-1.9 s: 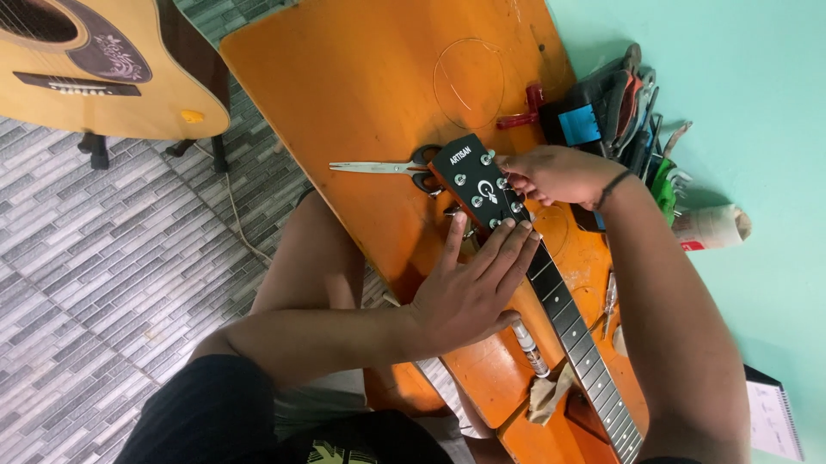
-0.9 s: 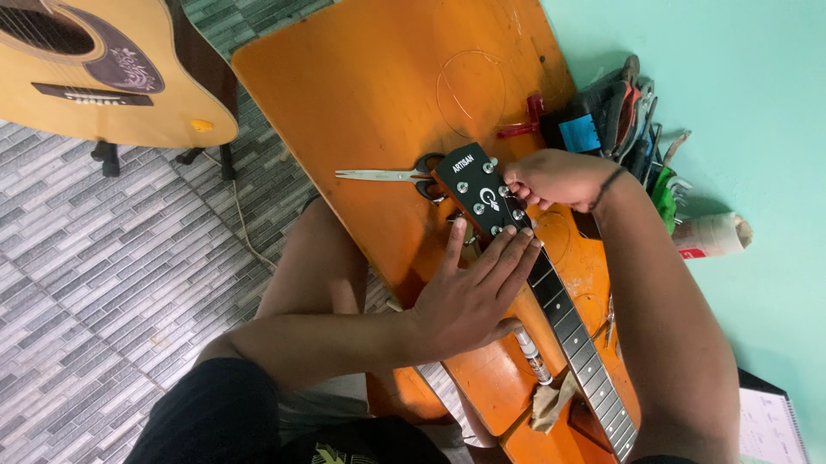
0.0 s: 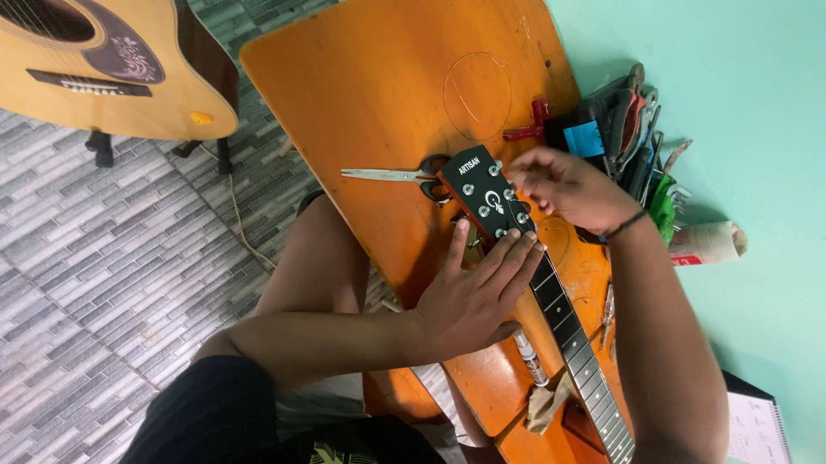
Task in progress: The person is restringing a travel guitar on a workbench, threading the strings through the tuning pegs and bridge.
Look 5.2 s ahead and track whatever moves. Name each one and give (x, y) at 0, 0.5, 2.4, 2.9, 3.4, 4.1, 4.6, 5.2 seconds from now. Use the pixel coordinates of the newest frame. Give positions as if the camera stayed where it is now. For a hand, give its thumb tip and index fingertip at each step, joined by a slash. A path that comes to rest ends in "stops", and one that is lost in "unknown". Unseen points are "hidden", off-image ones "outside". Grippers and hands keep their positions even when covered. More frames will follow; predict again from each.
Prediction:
left hand: (516, 318)/(541, 251) (517, 319)/(541, 252) (521, 314)/(554, 250) (548, 149)/(530, 119) (488, 143)/(457, 159) (488, 145)/(453, 163) stops

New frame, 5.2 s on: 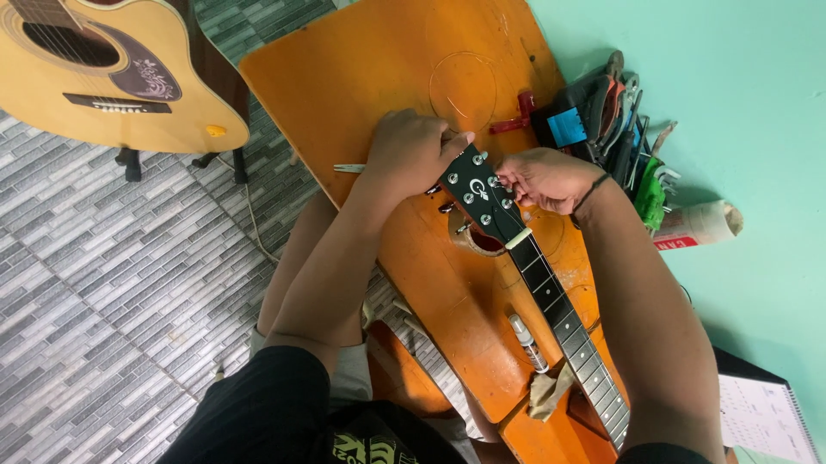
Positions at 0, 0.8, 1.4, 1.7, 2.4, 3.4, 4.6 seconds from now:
right hand: (501, 167)/(505, 183) (502, 173)/(509, 189) (482, 161)/(509, 182) (499, 170)/(494, 182) (484, 163)/(509, 185) (488, 163)/(514, 181) (494, 169)/(490, 176)

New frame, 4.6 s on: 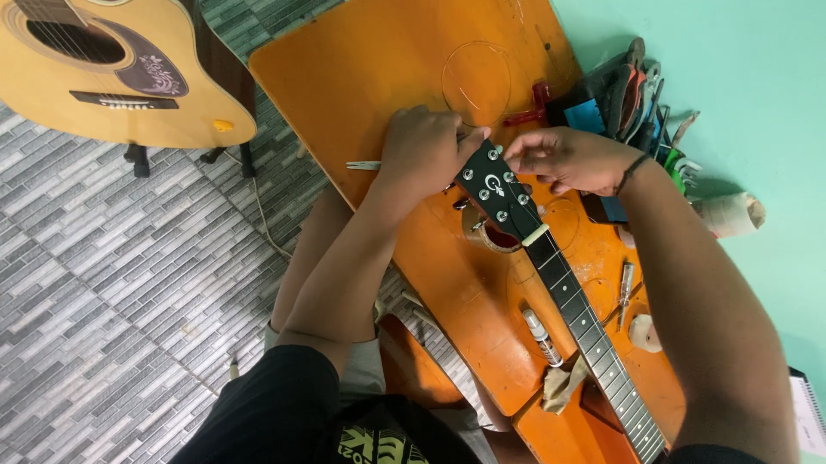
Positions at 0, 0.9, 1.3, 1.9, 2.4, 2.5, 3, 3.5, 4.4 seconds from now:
right hand: (510, 165)/(505, 171) (512, 153)/(523, 182) (504, 159)/(517, 178) (505, 154)/(521, 180) (509, 167)/(511, 177) (505, 169)/(506, 173) (506, 159)/(510, 185) (516, 149)/(513, 178) (505, 163)/(527, 188)

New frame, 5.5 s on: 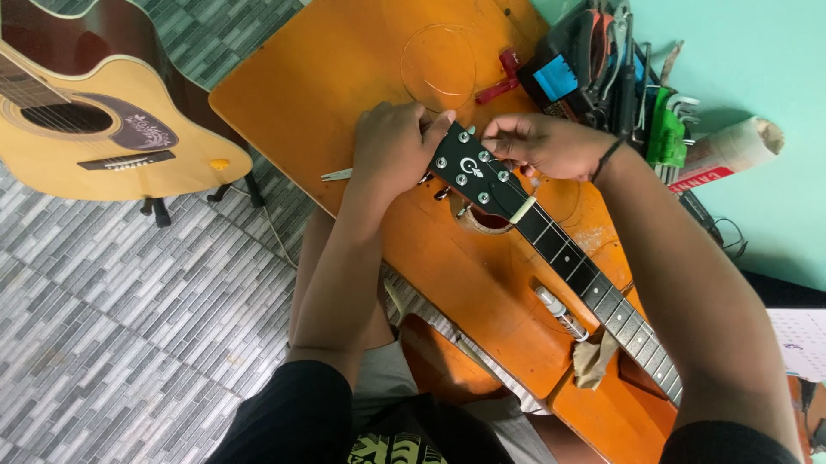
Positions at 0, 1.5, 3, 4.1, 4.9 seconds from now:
left hand: (451, 115)/(424, 142) (453, 112)/(430, 135) (688, 449)/(757, 444) (592, 420)/(566, 402) (581, 411)/(544, 381)
right hand: (487, 147)/(489, 156) (544, 166)/(529, 168) (647, 408)/(669, 383) (681, 348)/(691, 329) (635, 265)/(623, 249)

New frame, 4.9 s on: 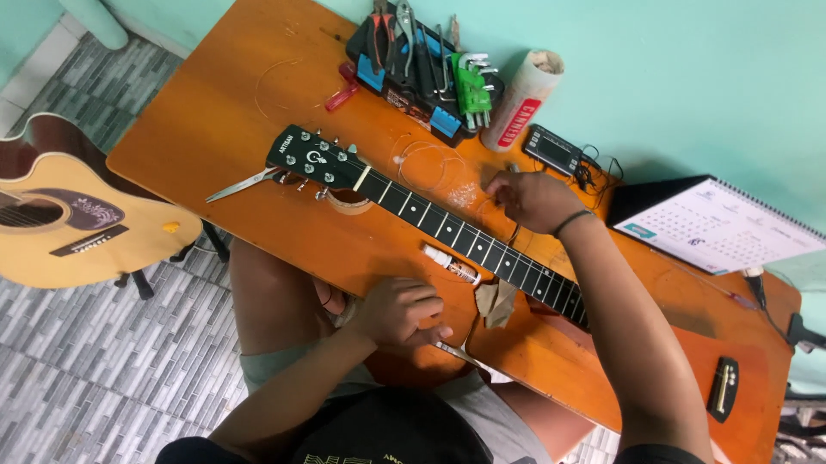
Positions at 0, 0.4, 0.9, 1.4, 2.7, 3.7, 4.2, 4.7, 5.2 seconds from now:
coiled guitar string: hidden hidden (588, 270) (716, 289) (604, 330) (587, 322) (576, 320) (577, 319) (565, 310)
left hand: (450, 330)/(430, 318) (448, 332)/(428, 317) (464, 321)/(432, 316) (470, 319)/(439, 321) (603, 324)/(617, 312) (582, 316)/(570, 330) (566, 307)/(553, 300) (572, 309)/(574, 296) (551, 306)/(555, 301)
right hand: (505, 204)/(494, 194) (565, 225)/(571, 196) (593, 266)/(592, 264) (731, 281)/(728, 286) (602, 327)/(617, 310) (593, 318)/(602, 312) (584, 320)/(592, 316) (589, 314)/(598, 312) (578, 305)/(587, 303)

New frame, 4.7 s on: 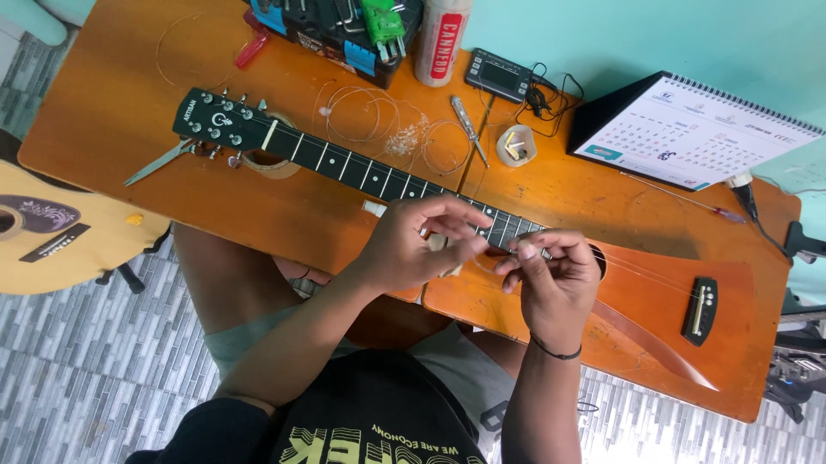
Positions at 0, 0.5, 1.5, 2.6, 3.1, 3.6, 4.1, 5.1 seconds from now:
coiled guitar string: (503, 251) (498, 244) (468, 247) (477, 248) (489, 239) (488, 241) (488, 244) (577, 204)
left hand: (481, 240)/(487, 226) (474, 241)/(478, 236) (454, 244)/(433, 240) (460, 241)/(461, 248) (429, 200)/(436, 202) (450, 218)/(459, 207) (460, 239)/(471, 229) (478, 249)/(480, 211)
right hand: (526, 246)/(536, 242) (518, 237)/(529, 235) (483, 248)/(491, 244) (478, 255)/(486, 254) (525, 242)/(533, 242) (519, 240)/(529, 239) (503, 240)/(519, 231) (626, 227)/(638, 217)

